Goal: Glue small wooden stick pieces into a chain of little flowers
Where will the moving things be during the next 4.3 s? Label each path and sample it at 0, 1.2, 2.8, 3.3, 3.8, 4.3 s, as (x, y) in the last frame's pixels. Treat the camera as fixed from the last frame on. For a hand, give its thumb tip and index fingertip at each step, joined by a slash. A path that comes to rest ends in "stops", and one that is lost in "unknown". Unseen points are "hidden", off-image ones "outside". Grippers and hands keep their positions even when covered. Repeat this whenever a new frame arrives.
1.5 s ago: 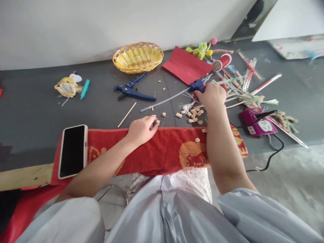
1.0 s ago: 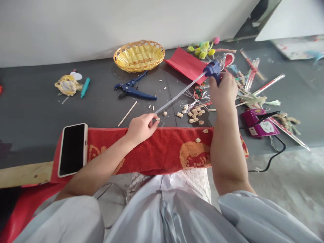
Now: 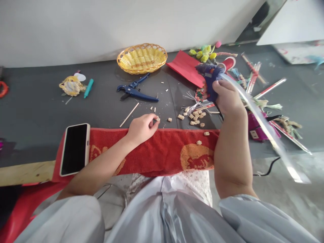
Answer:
blue hot glue gun: (212, 76) (178, 91) (180, 93) (184, 93) (205, 78) (209, 79)
small wooden stick flower: (157, 119) (153, 109) (153, 109) (153, 109) (153, 109) (150, 107)
left hand: (157, 122)/(157, 121) (155, 110)/(151, 111) (154, 111)/(152, 111) (155, 111)/(152, 111) (154, 111)/(152, 110) (152, 109)/(149, 109)
right hand: (210, 81)/(207, 88) (180, 107)/(185, 116) (179, 111)/(186, 115) (183, 109)/(190, 114) (202, 91)/(202, 89) (208, 90)/(211, 86)

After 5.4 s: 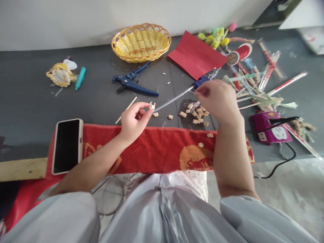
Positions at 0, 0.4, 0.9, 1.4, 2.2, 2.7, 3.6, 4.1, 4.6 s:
small wooden stick flower: (152, 107) (153, 108) (158, 113) (162, 119) (157, 114) stops
small wooden stick flower: (170, 117) (171, 116) (168, 112) (168, 111) (162, 114) stops
left hand: (154, 110)/(151, 108) (155, 110)/(152, 110) (160, 117)/(157, 114) (162, 121)/(161, 117) (159, 117)/(155, 116) stops
right hand: (195, 96)/(194, 95) (173, 117)/(171, 116) (174, 115)/(169, 114) (172, 114)/(167, 112) (165, 116)/(161, 115) (165, 115)/(160, 114) (162, 117)/(161, 116) stops

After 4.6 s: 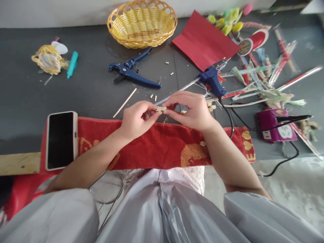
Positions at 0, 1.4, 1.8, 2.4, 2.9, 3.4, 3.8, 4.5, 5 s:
small wooden stick flower: (159, 109) (159, 108) (159, 109) (160, 111) (159, 108) (161, 108) (160, 109) (163, 103) (164, 104)
small wooden stick flower: (164, 109) (164, 108) (165, 109) (164, 112) (165, 108) (165, 109) (164, 109) (167, 103) (169, 104)
left hand: (161, 113)/(157, 112) (165, 110)/(155, 111) (160, 113)/(158, 111) (159, 114)/(156, 113) (159, 113)/(160, 107) (159, 112)/(162, 109) (159, 112)/(159, 110) (158, 102)/(148, 104) (153, 106)/(156, 101)
right hand: (164, 112)/(163, 110) (163, 113)/(163, 108) (163, 114)/(162, 110) (164, 114)/(162, 112) (164, 112)/(163, 110) (164, 112)/(162, 110) (164, 112)/(163, 110) (166, 106)/(167, 105) (169, 108)/(168, 104)

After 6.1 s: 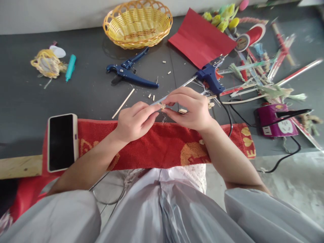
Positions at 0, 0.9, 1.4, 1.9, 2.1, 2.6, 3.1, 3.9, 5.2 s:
left hand: (155, 113)/(161, 108) (153, 110)/(155, 109) (153, 111)/(153, 112) (154, 111)/(153, 111) (151, 109)/(154, 108) (150, 112)/(153, 112) (140, 112)/(141, 114) (158, 109)/(156, 103) (162, 106)/(160, 114)

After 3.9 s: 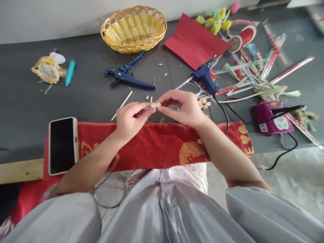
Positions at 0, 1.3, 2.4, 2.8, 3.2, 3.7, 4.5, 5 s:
small wooden stick flower: (153, 105) (155, 107) (153, 107) (153, 108) (153, 112) stops
small wooden stick flower: (158, 105) (159, 105) (158, 108) (157, 108) (157, 113) stops
left hand: (155, 110)/(154, 105) (159, 107)/(158, 115) (152, 103)/(155, 105) (151, 111)/(154, 105) (152, 116)/(154, 110) stops
right hand: (157, 109)/(158, 106) (158, 110)/(158, 107) (159, 112)/(158, 108) (158, 110)/(157, 108) (160, 115)/(159, 114) (160, 115)/(159, 114) (167, 109)/(164, 110) (163, 115)/(161, 112)

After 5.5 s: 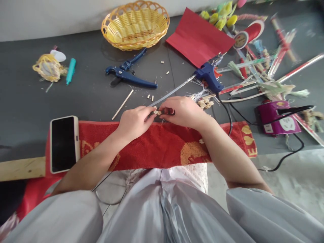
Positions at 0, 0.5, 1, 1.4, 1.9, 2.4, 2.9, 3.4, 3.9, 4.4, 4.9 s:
small wooden stick flower: hidden hidden hidden (191, 98) (185, 101) (167, 108) (162, 110) stops
right hand: (163, 115)/(161, 113) (162, 114)/(161, 114) (187, 82)/(181, 84) (197, 100)/(195, 99) (190, 103)/(188, 104) (169, 110)/(169, 109) (162, 112)/(163, 110) stops

